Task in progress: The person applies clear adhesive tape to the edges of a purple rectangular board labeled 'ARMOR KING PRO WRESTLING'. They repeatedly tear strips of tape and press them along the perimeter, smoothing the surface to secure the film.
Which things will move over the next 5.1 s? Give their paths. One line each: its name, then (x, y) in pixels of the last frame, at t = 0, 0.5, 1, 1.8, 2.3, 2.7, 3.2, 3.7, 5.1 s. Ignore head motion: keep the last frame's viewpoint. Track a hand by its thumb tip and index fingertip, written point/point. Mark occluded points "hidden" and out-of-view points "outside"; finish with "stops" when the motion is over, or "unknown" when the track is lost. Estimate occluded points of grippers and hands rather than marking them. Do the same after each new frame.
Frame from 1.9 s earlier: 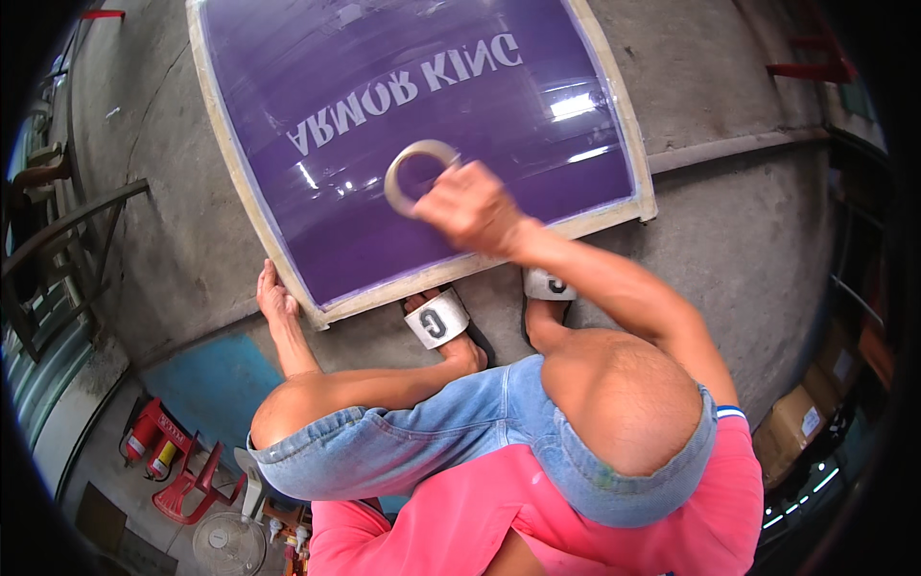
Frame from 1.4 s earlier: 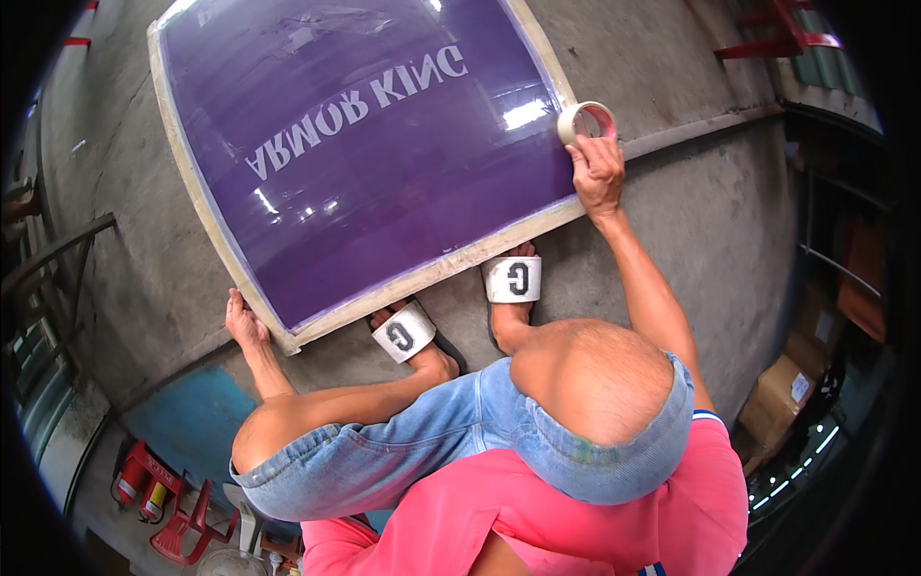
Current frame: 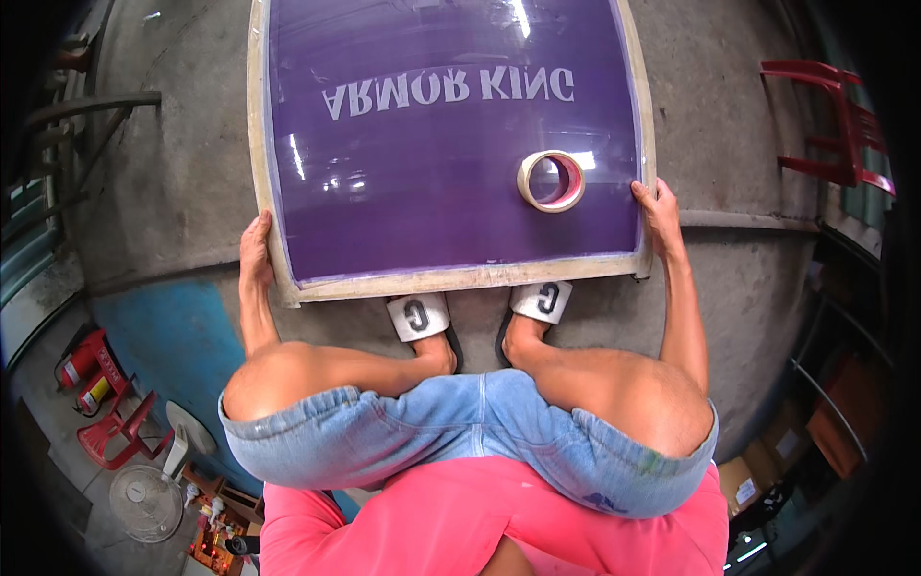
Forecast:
roll of clear tape: (551, 181) (539, 180) (485, 223) (495, 279) (692, 221) (695, 216) (703, 207) (807, 476) (596, 139)
strip of clear tape: hidden hidden hidden (400, 265) (462, 249) (453, 225) (477, 227) (409, 514) (491, 216)
left hand: (267, 205)/(285, 209) (432, 184)/(430, 150) (455, 228)/(456, 212) (332, 244)/(332, 253) (236, 265)/(240, 273) (258, 249)/(251, 261) (219, 252)/(219, 265) (163, 278)/(171, 285) (183, 230)/(185, 235)
right hand: (634, 181)/(635, 177) (530, 212)/(531, 199) (494, 254)/(499, 241) (494, 307)/(488, 262) (695, 220)/(703, 220) (699, 210)/(708, 212) (699, 207)/(706, 209) unknown

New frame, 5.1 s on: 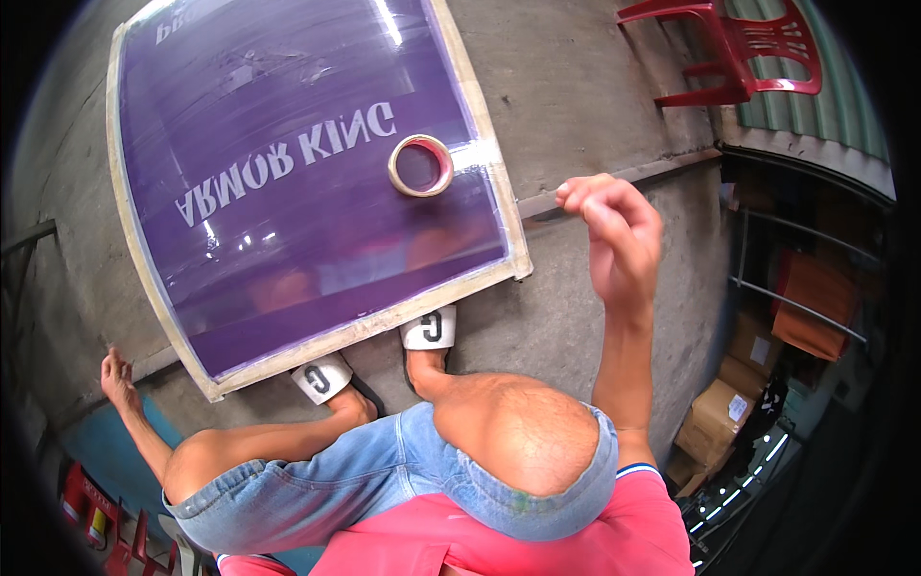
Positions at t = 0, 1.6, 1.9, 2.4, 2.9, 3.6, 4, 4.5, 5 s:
purple board with wooden frame: (285, 144) (285, 144) (285, 144) (285, 144) (274, 121) (243, 52) (299, 78) (298, 75) (251, 168)
roll of clear tape: (420, 166) (420, 166) (420, 166) (420, 166) (420, 166) (533, 103) (576, 198) (565, 198) (585, 153)
strip of clear tape: (345, 274) (355, 304) hidden hidden hidden hidden hidden hidden hidden
left hand: (112, 349)/(115, 354) (213, 334)/(172, 332) (365, 332)/(333, 271) (199, 330)/(169, 336) (143, 296)/(160, 281) (145, 223)/(182, 213) (370, 262)/(387, 252) (194, 221)/(208, 203) (299, 362)/(320, 343)
right hand: (592, 216)/(584, 217) (533, 202)/(547, 196) (367, 320)/(355, 270) (489, 220)/(524, 196) (466, 208)/(485, 164) (525, 139)/(529, 125) (584, 196)/(571, 200) (577, 200)/(559, 196) (601, 166)/(582, 161)

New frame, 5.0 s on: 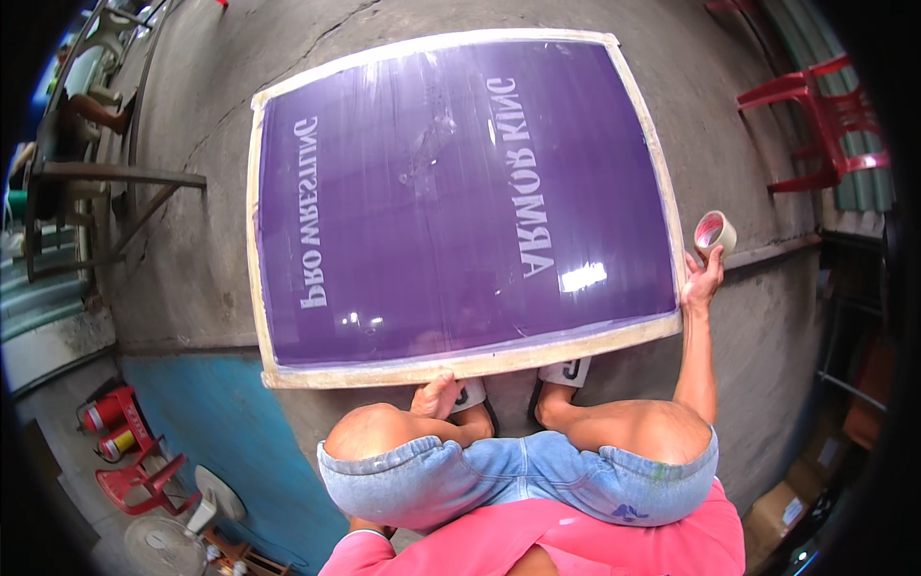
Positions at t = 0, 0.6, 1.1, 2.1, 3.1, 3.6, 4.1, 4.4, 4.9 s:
purple board with wooden frame: (446, 194) (455, 215) stops
roll of clear tape: (714, 235) (646, 236) (548, 253) (526, 284) (673, 266) (671, 284) (671, 280) (669, 283) (770, 443)
strip of clear tape: hidden hidden hidden hidden (462, 317) (453, 328) (482, 328) (488, 327) (461, 545)
left hand: (447, 371)/(468, 360) (444, 380)/(464, 399) (527, 302)/(519, 241) (501, 293)/(502, 287) (297, 321)/(289, 317) (279, 324)/(266, 320) (271, 326)/(261, 320) (267, 325)/(260, 319) (194, 344)/(191, 342)
right hand: (724, 247)/(709, 242) (629, 268)/(640, 260) (544, 295)/(557, 285) (529, 322)/(535, 306) (672, 261)/(692, 261) (669, 285)/(687, 273) (664, 273)/(678, 274) (663, 276)/(676, 277) (797, 501)/(784, 505)

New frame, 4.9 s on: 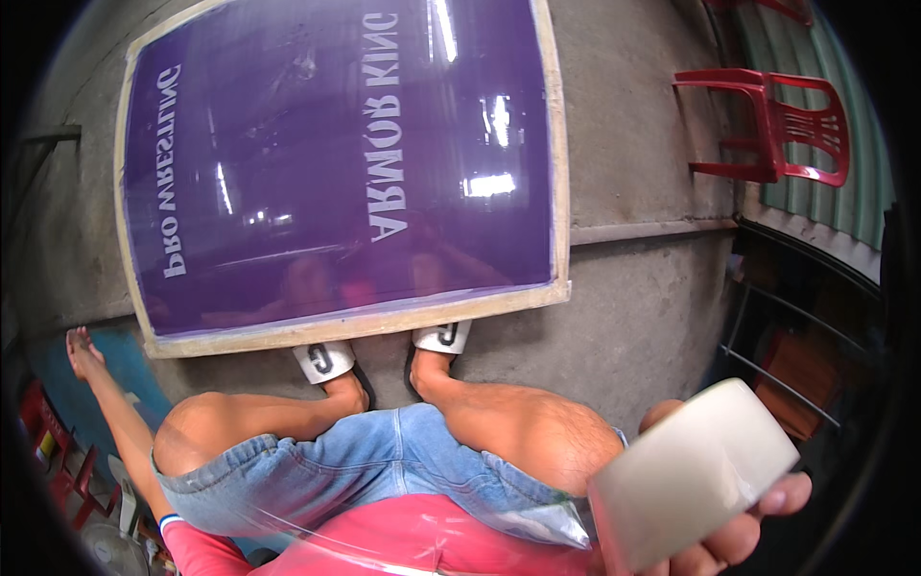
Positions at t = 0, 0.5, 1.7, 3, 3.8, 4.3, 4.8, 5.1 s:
roll of clear tape: (691, 475) (728, 484) (530, 165) stops
strip of clear tape: (345, 540) (333, 538) (299, 520) (325, 272) stops
left hand: (74, 327)/(72, 325) (75, 318)/(74, 316) (53, 320)/(52, 320) (148, 296)/(128, 283) stops
right hand: (722, 544)/(706, 548) (750, 397)/(774, 461) (557, 557)/(575, 551) (545, 233)/(546, 234) (537, 229)/(540, 232) (544, 231)/(546, 233) stops

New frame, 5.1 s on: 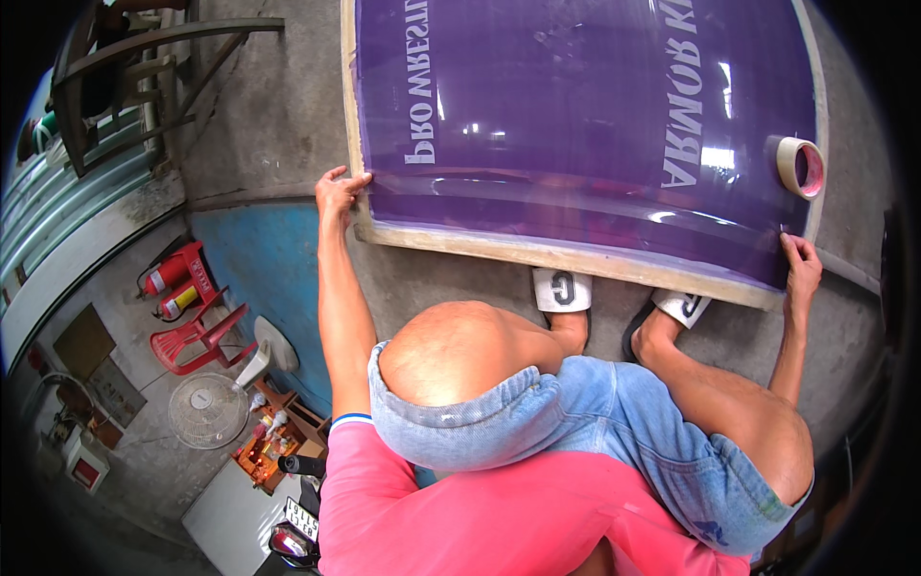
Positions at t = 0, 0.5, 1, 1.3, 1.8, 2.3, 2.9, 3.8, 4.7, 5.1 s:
roll of clear tape: (800, 167) (800, 167) (800, 167) (800, 167) (800, 167) (802, 168) (471, 204) (797, 228) (689, 175) (690, 182)
strip of clear tape: (583, 199) (594, 203) (592, 208) (577, 215) (578, 230) hidden hidden hidden hidden hidden
left hand: (369, 176)/(345, 168) (362, 175)/(341, 166) (364, 174)/(339, 169) (375, 172)/(335, 167) (377, 191)/(359, 183) (468, 199)/(414, 165) (407, 182)/(393, 159) (328, 186)/(309, 198) (667, 190)/(664, 154) (651, 179)/(651, 169)
right hand: (786, 236)/(786, 238) (781, 236)/(782, 239) (779, 233)/(784, 238) (778, 229)/(786, 239) (787, 254)/(804, 240) (792, 187)/(801, 176) (491, 236)/(492, 228) (776, 252)/(784, 248) (680, 215)/(689, 206) (686, 226)/(691, 214)

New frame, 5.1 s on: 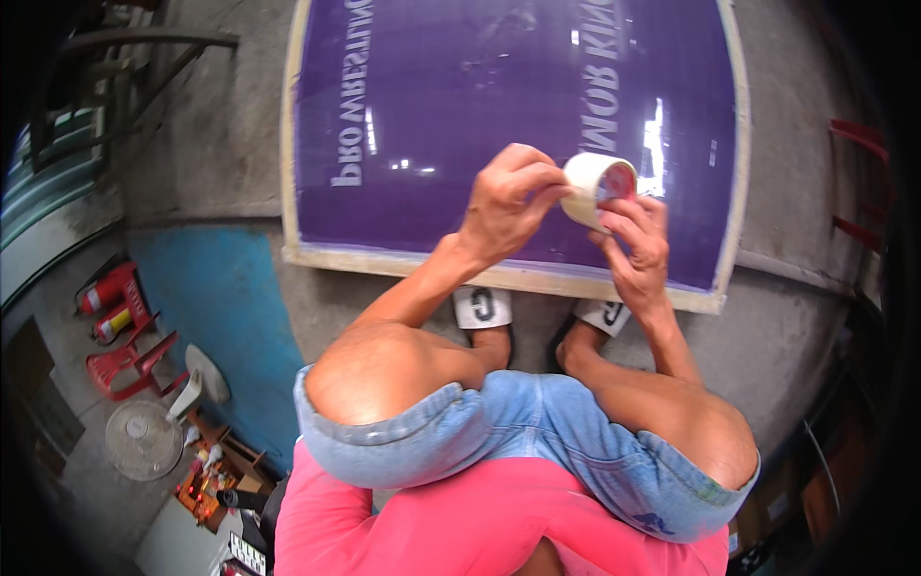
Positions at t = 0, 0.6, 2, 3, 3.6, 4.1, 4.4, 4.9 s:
roll of clear tape: (599, 190) (739, 273) hidden (690, 156) stops
strip of clear tape: hidden (486, 249) (449, 508) (410, 481) (507, 253) (493, 253) (508, 254) (515, 261)
left hand: (561, 190)/(560, 181) (279, 233)/(280, 235) (205, 229)/(215, 233) (210, 209)/(218, 215) (280, 232)/(279, 238) (290, 224)/(288, 231) (286, 223)/(283, 232) (296, 223)/(273, 227)
right hand: (598, 233)/(603, 222) (736, 273)/(754, 271) unknown

